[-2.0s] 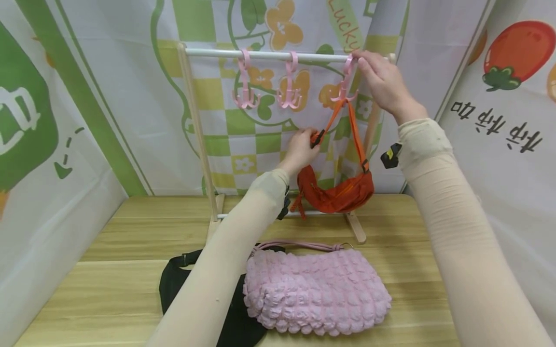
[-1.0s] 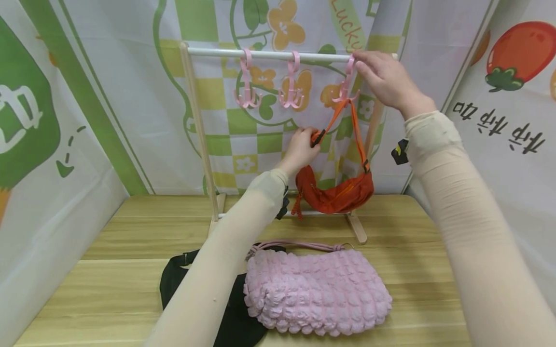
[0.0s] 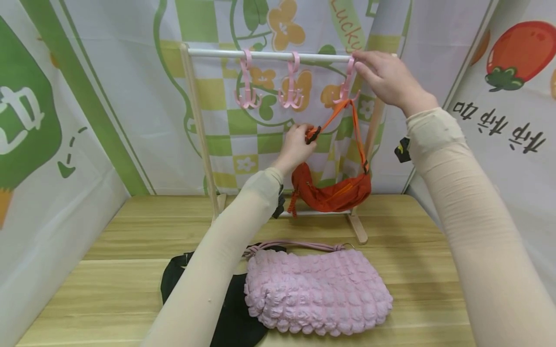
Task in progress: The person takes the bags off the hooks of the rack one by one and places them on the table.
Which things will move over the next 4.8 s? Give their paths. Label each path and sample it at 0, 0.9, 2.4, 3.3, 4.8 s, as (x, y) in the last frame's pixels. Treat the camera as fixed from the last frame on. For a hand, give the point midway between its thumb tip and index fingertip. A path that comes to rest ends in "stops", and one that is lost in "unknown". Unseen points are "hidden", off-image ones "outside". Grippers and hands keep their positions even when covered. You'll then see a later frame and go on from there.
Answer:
left hand: (306, 136) (305, 135) (306, 133) (307, 130) (319, 119)

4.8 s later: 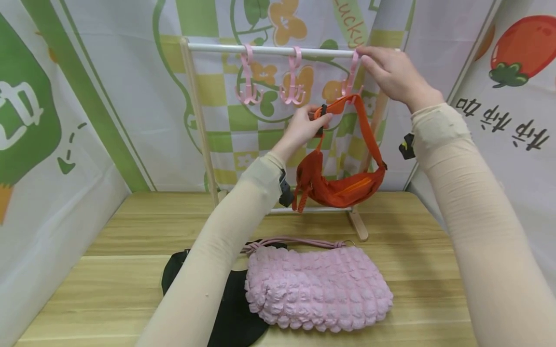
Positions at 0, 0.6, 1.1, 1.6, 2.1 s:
left hand: (321, 116) (327, 107) (329, 99) (332, 94) (334, 93)

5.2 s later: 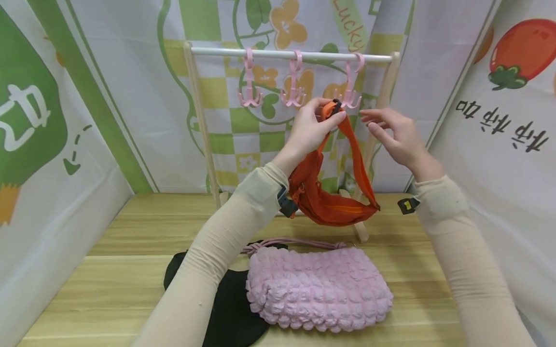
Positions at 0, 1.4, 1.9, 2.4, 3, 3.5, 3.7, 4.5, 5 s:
orange waist bag: (329, 205) (329, 210) (329, 213) (329, 217) (330, 217) (333, 219) (333, 218) (336, 215) (337, 211)
left hand: (331, 110) (328, 118) (323, 120) (318, 121) (313, 124) (310, 128) (310, 129) (307, 134) (302, 137)
right hand: (354, 120) (341, 165) (344, 165) (350, 159) (358, 152) (364, 149) (368, 148) (378, 147) (385, 144)

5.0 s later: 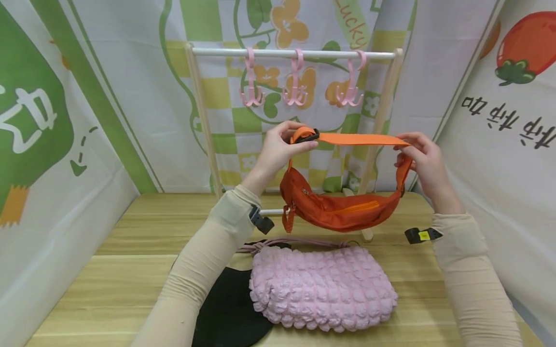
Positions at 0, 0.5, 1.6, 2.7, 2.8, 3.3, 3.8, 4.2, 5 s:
orange waist bag: (340, 210) (341, 205) (339, 206) (339, 209) (340, 208) (340, 207) (346, 208) (350, 207) (364, 215)
left hand: (303, 136) (297, 141) (284, 143) (279, 147) (279, 149) (281, 155) (283, 162) (283, 162) (297, 175)
right hand: (388, 143) (395, 143) (390, 152) (391, 165) (390, 166) (391, 169) (395, 170) (400, 172) (412, 176)

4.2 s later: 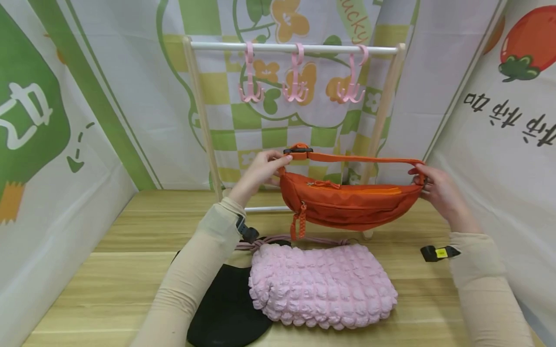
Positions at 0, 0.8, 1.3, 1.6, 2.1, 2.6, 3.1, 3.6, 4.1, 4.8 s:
orange waist bag: (350, 205) (364, 213) (376, 218) (383, 223) (392, 232) (398, 243) (397, 252) (392, 259) (389, 260) (385, 262)
left hand: (283, 159) (297, 172) (308, 177) (315, 185) (323, 195) (328, 207) (330, 213) (321, 217) (316, 219) (314, 222)
right hand: (401, 170) (413, 173) (426, 180) (432, 183) (436, 191) (440, 201) (437, 214) (428, 223) (430, 228) (429, 232)

